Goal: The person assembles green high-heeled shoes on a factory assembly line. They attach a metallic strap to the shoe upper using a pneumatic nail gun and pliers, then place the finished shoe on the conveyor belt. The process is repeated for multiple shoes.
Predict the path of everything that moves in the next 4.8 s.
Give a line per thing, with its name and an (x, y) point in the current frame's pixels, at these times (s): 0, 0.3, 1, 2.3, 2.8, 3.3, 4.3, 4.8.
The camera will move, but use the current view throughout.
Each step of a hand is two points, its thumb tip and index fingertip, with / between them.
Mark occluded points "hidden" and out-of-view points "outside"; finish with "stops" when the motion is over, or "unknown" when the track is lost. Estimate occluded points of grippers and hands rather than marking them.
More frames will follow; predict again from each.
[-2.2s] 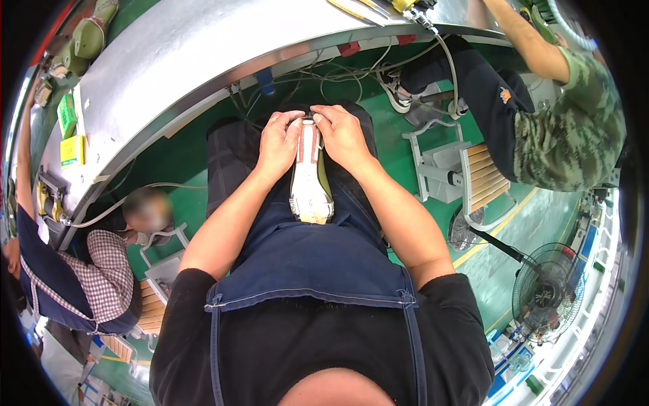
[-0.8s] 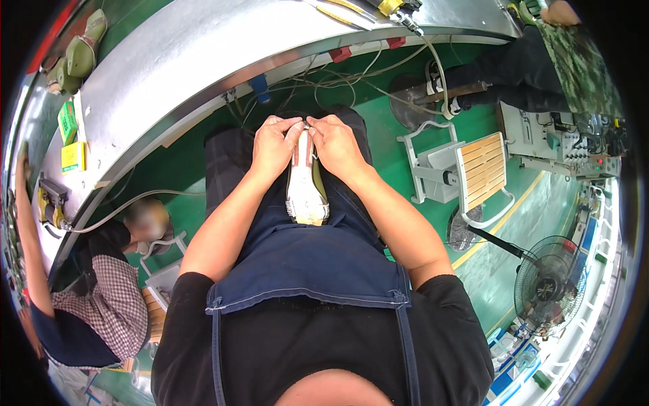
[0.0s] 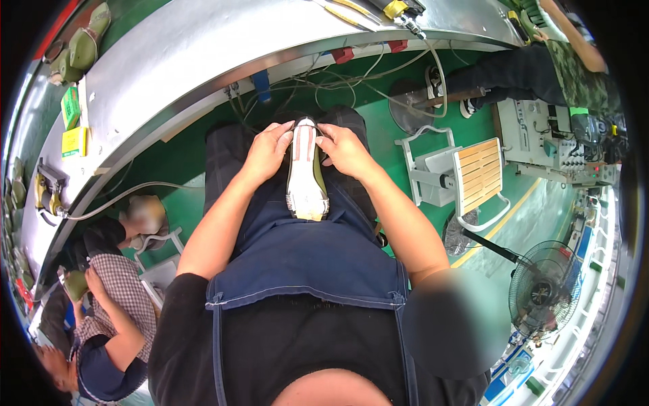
yellow-handled lasting pliers: (345, 14) (345, 14) (345, 14) (302, 80) (312, 158) (305, 156) (315, 157) (312, 169)
left hand: (288, 136)/(293, 124) (286, 170)/(293, 154) (312, 178)/(311, 166) (314, 176)/(291, 140) (316, 175)/(291, 140) (316, 177)/(290, 141) (296, 148)/(313, 161) (305, 150)/(313, 166)
right hand: (318, 139)/(316, 129) (323, 144)/(316, 129) (298, 161)/(301, 171) (329, 90)/(332, 80) (340, 159)/(333, 151) (330, 162)/(334, 154) (348, 157)/(340, 149) (344, 174)/(343, 166)

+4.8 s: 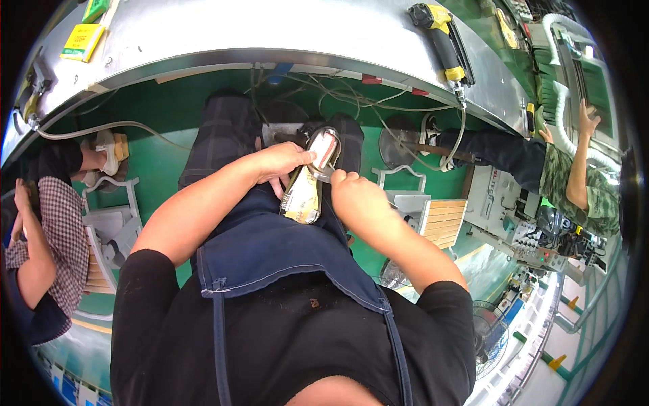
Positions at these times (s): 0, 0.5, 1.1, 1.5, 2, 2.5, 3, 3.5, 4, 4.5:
green shoe on last with glitter band and metallic strap: (310, 176) (310, 176) (313, 178) (335, 168) (353, 138) (356, 137) (356, 141) (358, 142) (361, 141) (358, 135)
yellow-handled lasting pliers: (333, 181) (332, 162) (352, 171) (357, 190) (368, 163) (353, 182) (357, 172) (349, 182) (382, 188) (455, 29)
left hand: (315, 154)/(313, 170) (319, 179)/(313, 174) (319, 182)/(320, 178) (341, 176)/(342, 180) (324, 173)/(327, 123) (325, 167)/(330, 125) (322, 169)/(335, 128) (320, 169)/(341, 136) (321, 168)/(342, 145) (325, 169)/(339, 143)
right hand: (345, 192)/(347, 185) (336, 182)/(313, 141) (345, 184)/(354, 155) (355, 200)/(362, 192) (361, 172)/(363, 167) (345, 180)/(336, 172) (344, 175)/(347, 188) (337, 176)/(334, 190) (374, 187)/(371, 190) (443, 37)/(458, 32)

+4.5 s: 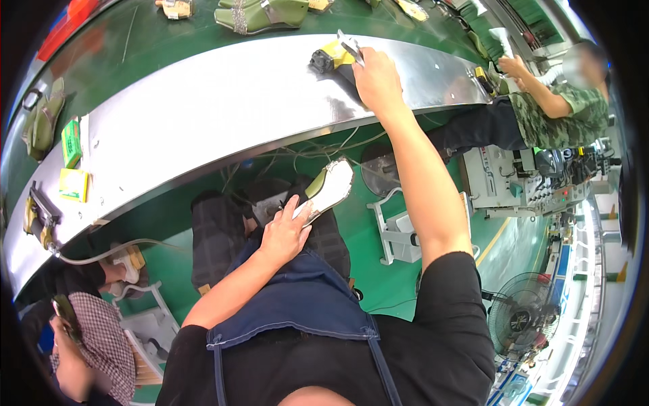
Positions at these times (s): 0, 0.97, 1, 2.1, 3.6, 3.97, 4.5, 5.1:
green shoe on last with glitter band and metallic strap: (323, 191) (325, 190) (325, 190) (322, 201) (285, 203) (285, 231) (290, 239) (302, 242)
yellow-handled lasting pliers: (357, 55) (350, 222) (350, 222) hidden (319, 101) stops
yellow and black pneumatic nail gun: (343, 67) (338, 238) (338, 237) (352, 203) (356, 87) stops
left hand: (308, 230)/(310, 205) (308, 229)/(311, 204) (308, 229)/(311, 204) (308, 234)/(308, 206) (310, 234)/(272, 167) (304, 242)/(273, 174) (304, 250)/(282, 184) (312, 266)/(295, 224)
right hand: (352, 68)/(364, 55) (339, 261)/(342, 245) (339, 260)/(342, 244) (353, 223)/(356, 207) (311, 239)/(316, 212) (304, 275)/(316, 268) (308, 281)/(321, 278) (299, 272)/(298, 199)

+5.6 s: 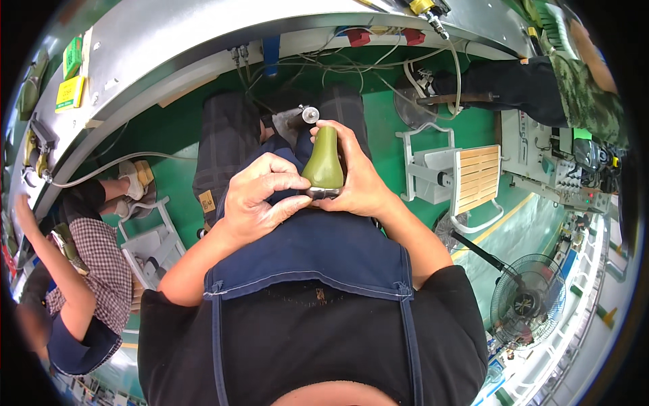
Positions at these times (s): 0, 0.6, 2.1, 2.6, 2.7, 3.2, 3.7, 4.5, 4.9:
green shoe on last with glitter band and metallic strap: (324, 162) (322, 178) (215, 104) outside outside outside stops
left hand: (309, 201)/(304, 182) (313, 214)/(301, 200) (308, 172)/(292, 39) outside outside outside unknown
right hand: (311, 202)/(320, 122) (306, 216)/(315, 134) (270, 127)/outside outside outside outside outside outside outside

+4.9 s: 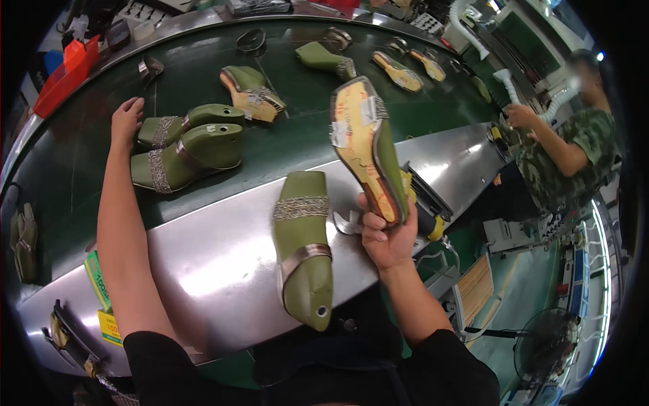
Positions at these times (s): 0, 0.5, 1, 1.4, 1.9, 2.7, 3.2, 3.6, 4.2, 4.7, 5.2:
green shoe on last with glitter band and metallic strap: (304, 249) (304, 249) (304, 249) (304, 249) (304, 249) (330, 240) (291, 232) (200, 276) (217, 278) (197, 297) (203, 295)
green shoe on last with glitter band: (369, 150) (380, 153) (357, 155) (355, 158) (352, 159) (351, 157) (360, 164) (300, 258) (317, 299) stops
metallic strap loop: (150, 69) (150, 69) (120, 82) (111, 96) (57, 127) (323, 367) (309, 386) outside (226, 404) outside outside
left hand: (139, 99)/(138, 97) (163, 93)/(158, 72) (122, 96)/(119, 83) (108, 106)/(105, 104) (71, 130)/(70, 117) (363, 288)/(298, 250) (320, 273)/(272, 239) (199, 305)/(197, 281) (209, 300)/(202, 291) (158, 396)/(159, 384) (304, 286)/(302, 270)
right hand: (409, 192)/(372, 176) (425, 200)/(383, 187) (415, 203)/(366, 190) (407, 201)/(364, 186) (391, 187)/(352, 173) (379, 170)/(342, 163) (379, 174)/(343, 168) (317, 259)/(331, 233) (252, 351)/(267, 295) (239, 347)/(232, 308) (364, 289)/(364, 296)

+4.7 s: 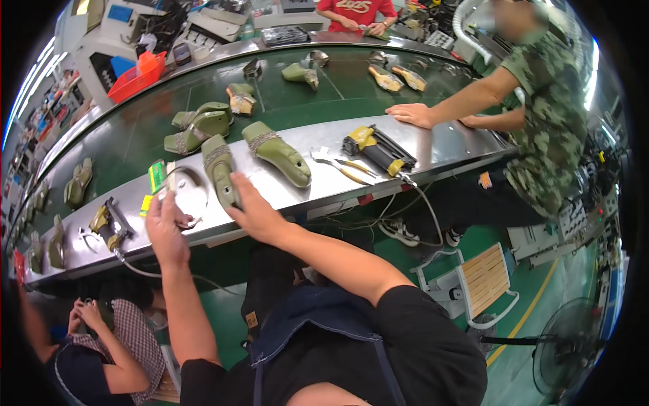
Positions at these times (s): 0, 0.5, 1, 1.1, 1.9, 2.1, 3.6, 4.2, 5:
green shoe on last with glitter band: (277, 154) (277, 154) (282, 151) (281, 153) (353, 250) (353, 287) (337, 282) stops
metallic strap loop: (185, 195) (292, 156) (298, 167) (299, 168) (367, 259) (364, 265) (343, 248) stops
left hand: (171, 192)/(176, 193) (274, 154)/(276, 150) (285, 148)/(292, 142) (289, 150)/(293, 141) (355, 275)/(347, 230) (366, 288)/(346, 273) (338, 255)/(338, 246) stops
right hand: (233, 211)/(237, 173) (312, 168)/(307, 165) (316, 194)/(309, 185) (312, 192)/(313, 171) (381, 246)/(364, 239) (360, 269)/(360, 263) (348, 249)/(349, 246) (350, 253)/(350, 249) (345, 253)/(348, 255)

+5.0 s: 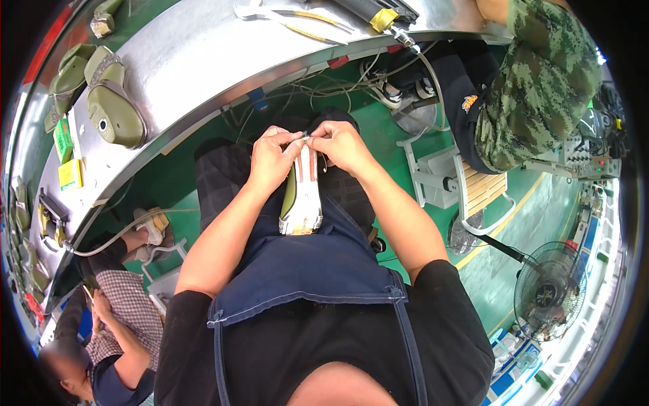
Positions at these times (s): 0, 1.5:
yellow-handled lasting pliers: (292, 20) (277, 23)
left hand: (299, 144)/(298, 135) (315, 198)/(308, 175)
right hand: (309, 142)/(314, 143) (273, 47)/(289, 3)

